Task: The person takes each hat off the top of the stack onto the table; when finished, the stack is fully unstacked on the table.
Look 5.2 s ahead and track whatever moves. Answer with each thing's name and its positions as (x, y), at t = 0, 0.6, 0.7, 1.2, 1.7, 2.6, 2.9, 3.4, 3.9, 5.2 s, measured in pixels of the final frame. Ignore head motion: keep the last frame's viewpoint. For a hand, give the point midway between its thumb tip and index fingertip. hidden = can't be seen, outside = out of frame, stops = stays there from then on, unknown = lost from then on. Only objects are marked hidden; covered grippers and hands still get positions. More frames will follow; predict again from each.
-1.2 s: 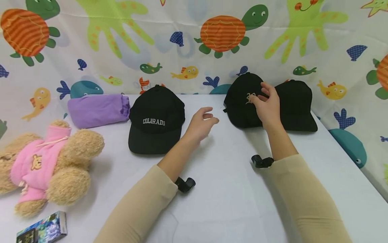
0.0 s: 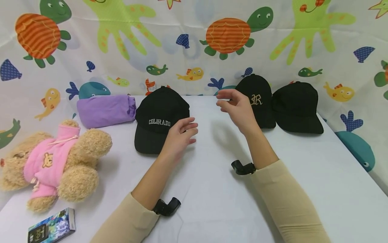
black COLORADO cap: (161, 119) (161, 119) (161, 119) (161, 119) (161, 119) (161, 120) (161, 120) (161, 122) (161, 121) (166, 111)
left hand: (193, 122) (182, 126) (179, 125) (165, 124) (157, 126) (140, 132) (140, 131) (139, 135) (142, 132) (145, 120)
right hand: (215, 96) (200, 100) (197, 101) (185, 102) (181, 106) (180, 111) (180, 113) (178, 113) (177, 110) (185, 96)

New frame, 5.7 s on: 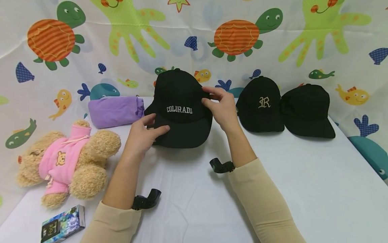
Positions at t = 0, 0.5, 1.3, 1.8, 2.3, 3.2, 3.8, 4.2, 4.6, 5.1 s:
black COLORADO cap: (181, 109) (185, 107) (200, 105) (209, 103) (216, 104) (217, 109) stops
left hand: (157, 120) (160, 120) (174, 120) (184, 118) (193, 117) (197, 122) (197, 125) stops
right hand: (199, 93) (205, 90) (219, 86) (228, 86) (234, 89) (233, 96) (231, 99) (231, 97) (231, 98) (226, 98)

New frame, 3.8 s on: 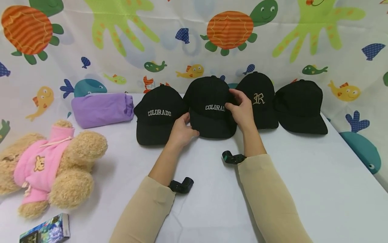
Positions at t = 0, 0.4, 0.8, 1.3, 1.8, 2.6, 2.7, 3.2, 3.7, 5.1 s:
left hand: (190, 123) (193, 125) (192, 126) (191, 125) (192, 123) (191, 114) (190, 113) (179, 111) (165, 115) (130, 133)
right hand: (225, 96) (225, 94) (225, 95) (219, 95) (222, 96) (224, 91) (223, 90) (212, 88) (205, 88) (174, 97)

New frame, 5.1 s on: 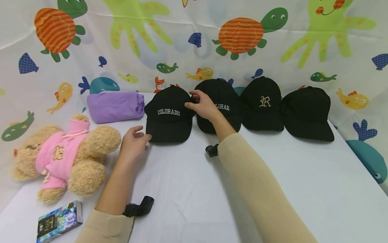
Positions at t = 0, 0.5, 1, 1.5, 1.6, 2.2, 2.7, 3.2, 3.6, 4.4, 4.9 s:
black COLORADO cap: (169, 114) (168, 115) (169, 112) (169, 109) (170, 108) (173, 105) (177, 104) (183, 101) (188, 100) (206, 98) (203, 96)
left hand: (142, 130) (141, 135) (143, 133) (143, 128) (143, 127) (148, 126) (151, 125) (156, 122) (160, 120) (176, 118) (173, 117)
right hand: (184, 98) (182, 100) (183, 98) (187, 94) (187, 93) (192, 89) (196, 89) (204, 85) (210, 84) (229, 81) (225, 79)

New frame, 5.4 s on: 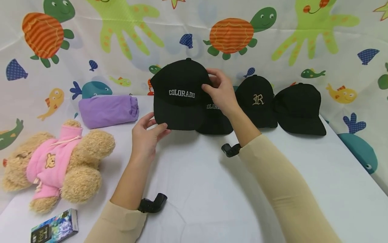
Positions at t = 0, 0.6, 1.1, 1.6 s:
black COLORADO cap: (181, 95) (169, 100) (166, 106) (165, 106)
left hand: (157, 118) (148, 123) (144, 128) (144, 130)
right hand: (200, 77) (184, 82) (178, 90) (174, 94)

